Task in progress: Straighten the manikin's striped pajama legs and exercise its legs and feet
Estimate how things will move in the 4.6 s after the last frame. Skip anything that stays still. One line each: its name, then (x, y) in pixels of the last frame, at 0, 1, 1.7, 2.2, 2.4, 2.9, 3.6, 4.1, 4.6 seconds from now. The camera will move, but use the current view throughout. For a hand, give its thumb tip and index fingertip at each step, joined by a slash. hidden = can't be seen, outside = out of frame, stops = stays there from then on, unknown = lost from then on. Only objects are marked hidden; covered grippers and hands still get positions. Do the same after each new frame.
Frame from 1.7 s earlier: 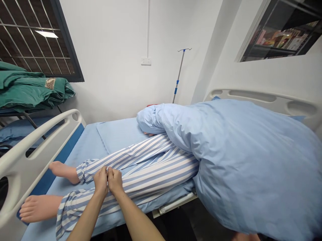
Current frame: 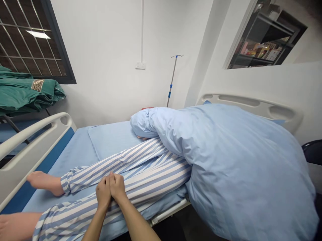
manikin's left leg in striped pajamas: (98, 206) (100, 206) (103, 205) (106, 205) (107, 202) (115, 201) (112, 202) (114, 202) (115, 200)
left hand: (110, 176)/(111, 184) (117, 180)/(116, 186) (123, 173)/(124, 179) (127, 174)/(127, 182) (128, 174)/(128, 183) (137, 165)/(137, 172) (142, 171)/(143, 175) (143, 165)/(144, 173) (147, 168)/(149, 171)
right hand: (113, 171)/(108, 183) (121, 172)/(119, 180) (128, 167)/(124, 177) (136, 167)/(135, 176) (138, 166)/(137, 177) (141, 163)/(140, 173) (145, 162)/(143, 171) (150, 162)/(147, 171) (151, 161)/(150, 170)

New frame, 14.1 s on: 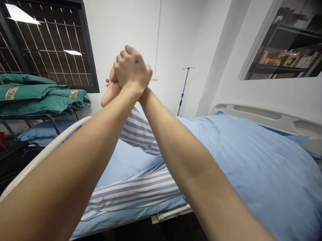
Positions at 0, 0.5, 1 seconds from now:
manikin's right leg in striped pajamas: hidden (127, 142) (126, 152)

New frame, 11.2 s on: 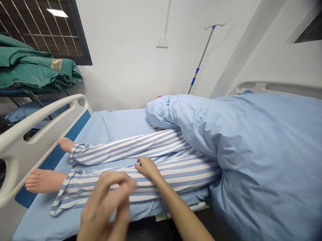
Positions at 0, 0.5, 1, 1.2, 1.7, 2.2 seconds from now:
right hand: (137, 164)/(138, 163) (137, 165)/(138, 163) (137, 164)/(138, 164) (137, 164)/(138, 163) (137, 166)/(136, 165) (131, 165)/(134, 166)

